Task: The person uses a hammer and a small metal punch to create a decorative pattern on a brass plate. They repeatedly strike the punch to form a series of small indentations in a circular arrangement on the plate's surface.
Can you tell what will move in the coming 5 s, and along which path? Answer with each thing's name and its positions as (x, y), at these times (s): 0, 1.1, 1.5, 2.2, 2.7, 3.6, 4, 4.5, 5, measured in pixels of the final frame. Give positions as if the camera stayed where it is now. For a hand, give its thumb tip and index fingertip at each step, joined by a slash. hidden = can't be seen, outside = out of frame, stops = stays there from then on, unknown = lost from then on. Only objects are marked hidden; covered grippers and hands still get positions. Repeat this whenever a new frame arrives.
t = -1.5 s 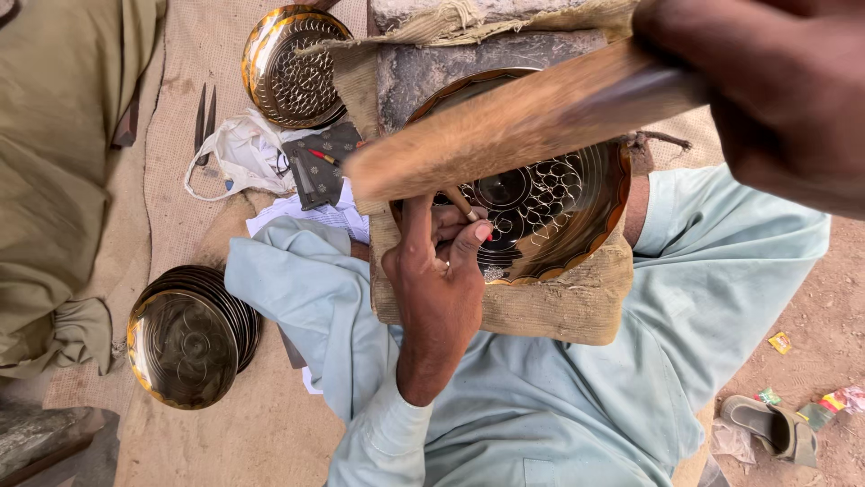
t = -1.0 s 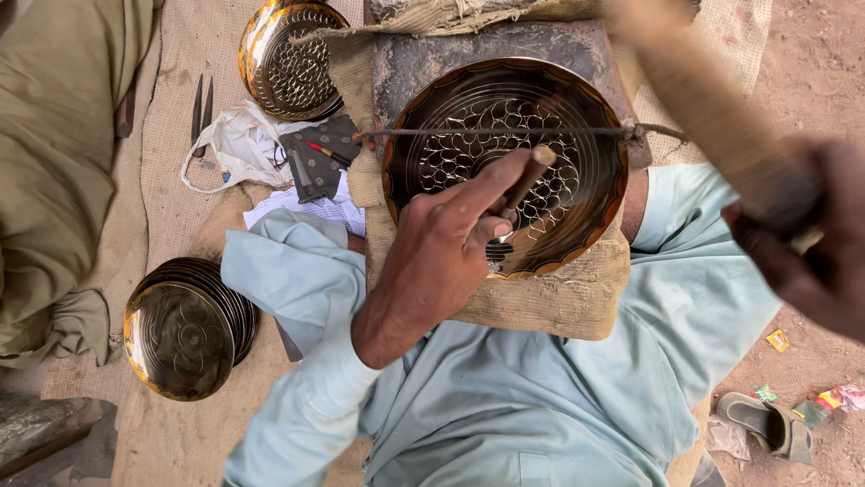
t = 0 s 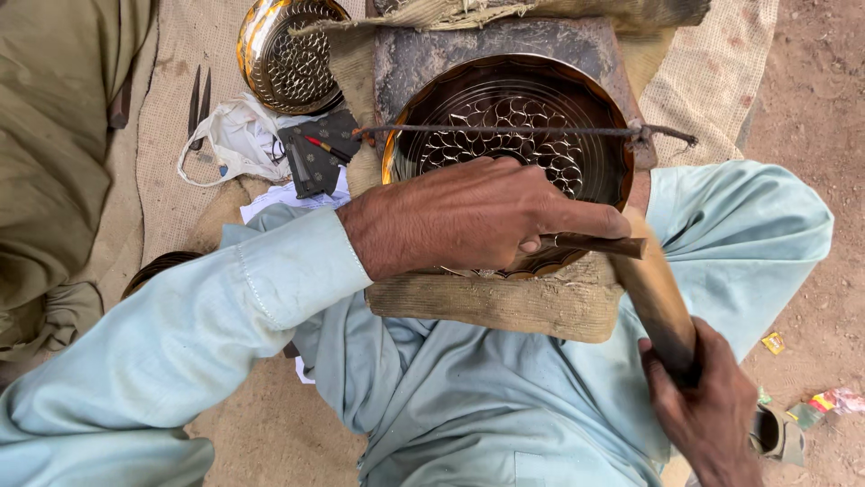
wooden mallet stick: (658, 300) (661, 105) (536, 24) (752, 62) (685, 179) (817, 321) (839, 229) (605, 116) (545, 102)
small metal punch: (592, 243) (442, 181) (442, 195) (526, 173) (554, 182) (608, 241) (587, 197) (482, 189) (475, 183)
left hand: (524, 237)/(636, 227) (485, 207)/(441, 160) (492, 209)/(432, 178) (514, 212)/(519, 135) (521, 211)/(570, 137) (539, 223)/(662, 225) (533, 212)/(613, 164) (500, 207)/(479, 153) (497, 207)/(463, 159)
right hand: (646, 348)/(693, 329) (765, 144)/(767, 66) (702, 43)/(674, 7) (783, 160)/(784, 138) (776, 228)/(795, 222) (716, 310)/(757, 314) (776, 247)/(787, 244) (748, 109)/(753, 27) (695, 74)/(648, 6)

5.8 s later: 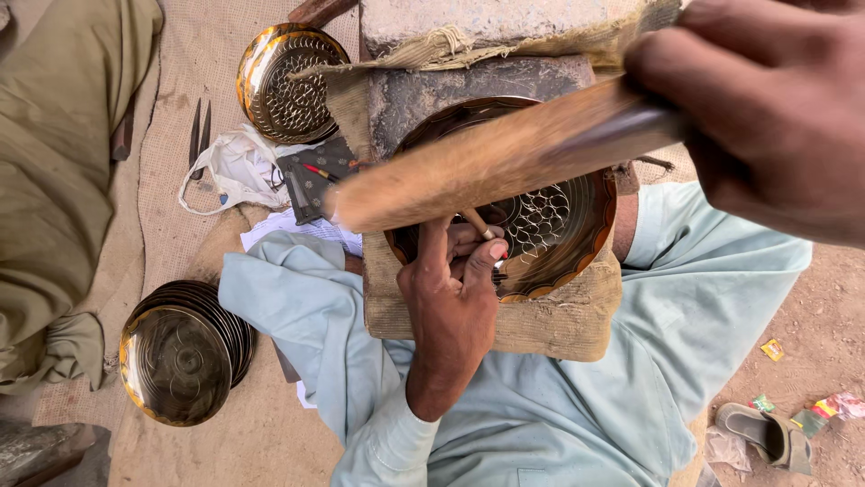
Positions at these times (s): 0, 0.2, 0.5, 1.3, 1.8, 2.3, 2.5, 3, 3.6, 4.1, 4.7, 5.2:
wooden mallet stick: (520, 156) (562, 148) (618, 61) (798, 240) (811, 326) (742, 170) (794, 89) (538, 140) (416, 164) (591, 63) (719, 212) (719, 287)
small metal punch: (477, 223) (486, 223) (487, 200) (582, 251) (600, 260) (571, 212) (544, 200) (465, 215) (455, 219) (501, 194) (587, 224) (617, 272)
left hand: (500, 240)/(466, 196) (503, 240)/(477, 188) (508, 233)/(484, 175) (532, 262)/(602, 223) (525, 249)/(638, 238) (512, 233)/(579, 180) (502, 226)/(549, 168) (493, 231)/(459, 194) (494, 229)/(454, 212) (514, 230)/(496, 169) (537, 241)/(614, 202) (547, 246)/(643, 257)
right hand: (674, 120)/(629, 69) (698, 155)/(686, 80) (715, 150)/(713, 79) (702, 296)/(746, 272) (715, 301)/(759, 296) (743, 219)/(766, 209) (750, 188)/(764, 160) (705, 114)/(657, 58) (618, 84)/(566, 58) (757, 127)/(740, 70) (729, 258)/(773, 243) (701, 245)/(756, 246)

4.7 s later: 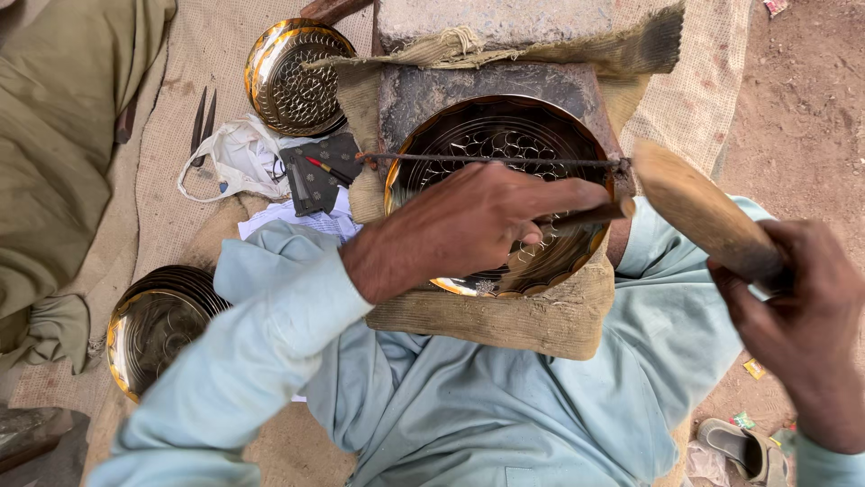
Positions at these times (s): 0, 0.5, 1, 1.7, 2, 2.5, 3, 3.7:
wooden mallet stick: (710, 216) (709, 287) (808, 161) (571, 29) (550, 126) (727, 121) (801, 213) (789, 214)
small metal punch: (588, 216) (614, 265) (592, 197) (469, 187) (466, 205) (551, 180) (588, 205) (597, 210)
left hand: (538, 233)/(615, 194) (547, 238)/(640, 250) (545, 216)/(611, 164) (500, 210)/(463, 166) (496, 213)/(462, 203) (528, 207)/(563, 142) (532, 225)/(605, 174) (537, 220)/(627, 180)
right hand: (717, 261)/(759, 247) (693, 246)/(744, 248) (737, 198)/(765, 179) (738, 89)/(673, 38) (690, 101)/(665, 63) (741, 181)/(768, 177) (770, 234)/(785, 241) (723, 249)/(776, 223)

